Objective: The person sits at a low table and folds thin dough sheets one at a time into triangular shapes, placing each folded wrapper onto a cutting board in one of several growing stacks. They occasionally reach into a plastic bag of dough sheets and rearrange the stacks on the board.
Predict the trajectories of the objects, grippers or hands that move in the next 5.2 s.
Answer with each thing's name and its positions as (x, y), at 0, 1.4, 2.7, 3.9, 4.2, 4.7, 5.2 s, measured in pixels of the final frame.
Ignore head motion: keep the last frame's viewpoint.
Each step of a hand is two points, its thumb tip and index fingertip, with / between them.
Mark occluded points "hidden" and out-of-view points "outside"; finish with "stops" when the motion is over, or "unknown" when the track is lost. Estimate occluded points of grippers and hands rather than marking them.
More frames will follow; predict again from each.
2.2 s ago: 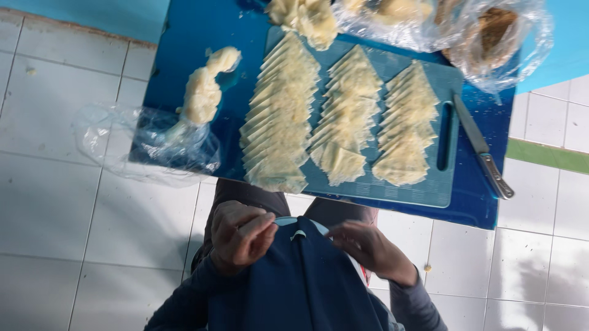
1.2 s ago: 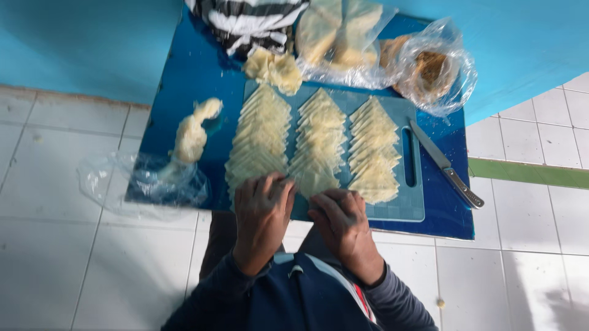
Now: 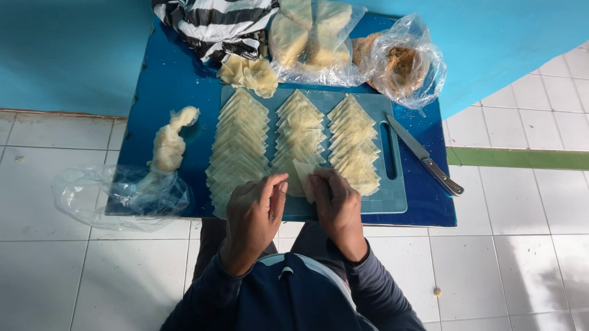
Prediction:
thin square dough sheet: (306, 178) (302, 196) (296, 198) stops
small clear plastic spoon: (412, 97) (412, 97) (405, 86) (413, 81) (358, 144) (324, 190) (314, 192)
left hand: (286, 188)/(285, 177) (283, 193)/(281, 176) (286, 187)/(284, 173) (279, 192)/(278, 176) (280, 195)/(280, 176) (286, 193)/(284, 177) (275, 185)/(272, 176)
right hand: (314, 179)/(317, 172) (331, 203)/(335, 190) (412, 91)/(414, 91) (433, 91)/(429, 85) (388, 158)/(381, 154) (354, 195)/(347, 190) (342, 197)/(337, 191)

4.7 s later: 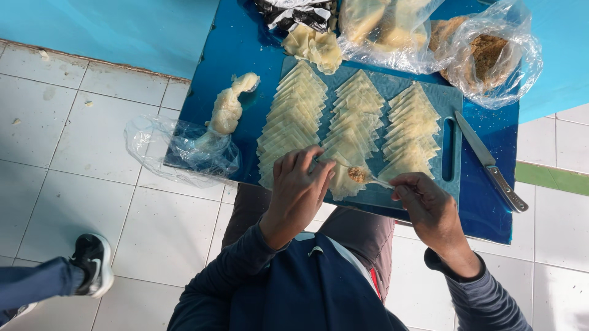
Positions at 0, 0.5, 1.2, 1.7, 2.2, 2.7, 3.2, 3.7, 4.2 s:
small clear plastic spoon: (371, 179) (362, 179) (356, 181) (381, 173) (500, 87) (487, 109) stops
left hand: (331, 175)/(332, 159) (321, 165)/(320, 155) (322, 178)/(318, 169) (326, 180)/(326, 170) (322, 184)/(329, 167) (321, 190)/(331, 173) (327, 191)/(334, 172) (328, 191)/(337, 170) (329, 187)/(332, 166)
right hand: (401, 190)/(394, 184) (388, 190)/(384, 183) (386, 199)/(379, 187) (418, 191)/(407, 182) (524, 112)/(519, 101) (373, 205)/(374, 191) (365, 201)/(365, 191) (366, 197)/(369, 188) (367, 196)/(372, 188)

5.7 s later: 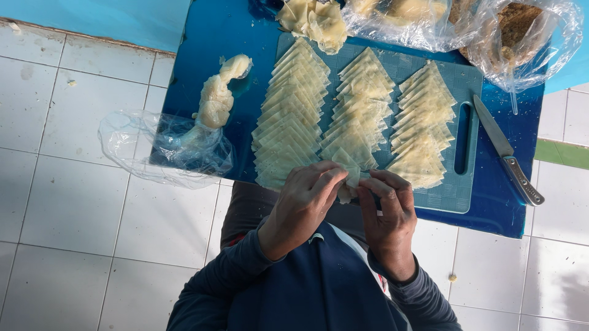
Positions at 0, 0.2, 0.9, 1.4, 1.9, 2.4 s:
left hand: (338, 187)/(345, 170) (337, 189)/(343, 175) (341, 202)/(340, 178) (338, 185)/(338, 173) (336, 174)/(340, 166) (335, 184)/(339, 173)
right hand: (359, 188)/(365, 180) (358, 189)/(363, 180) (351, 209)/(350, 184) (353, 183)/(350, 169) (349, 191)/(348, 175) (350, 183)/(350, 173)

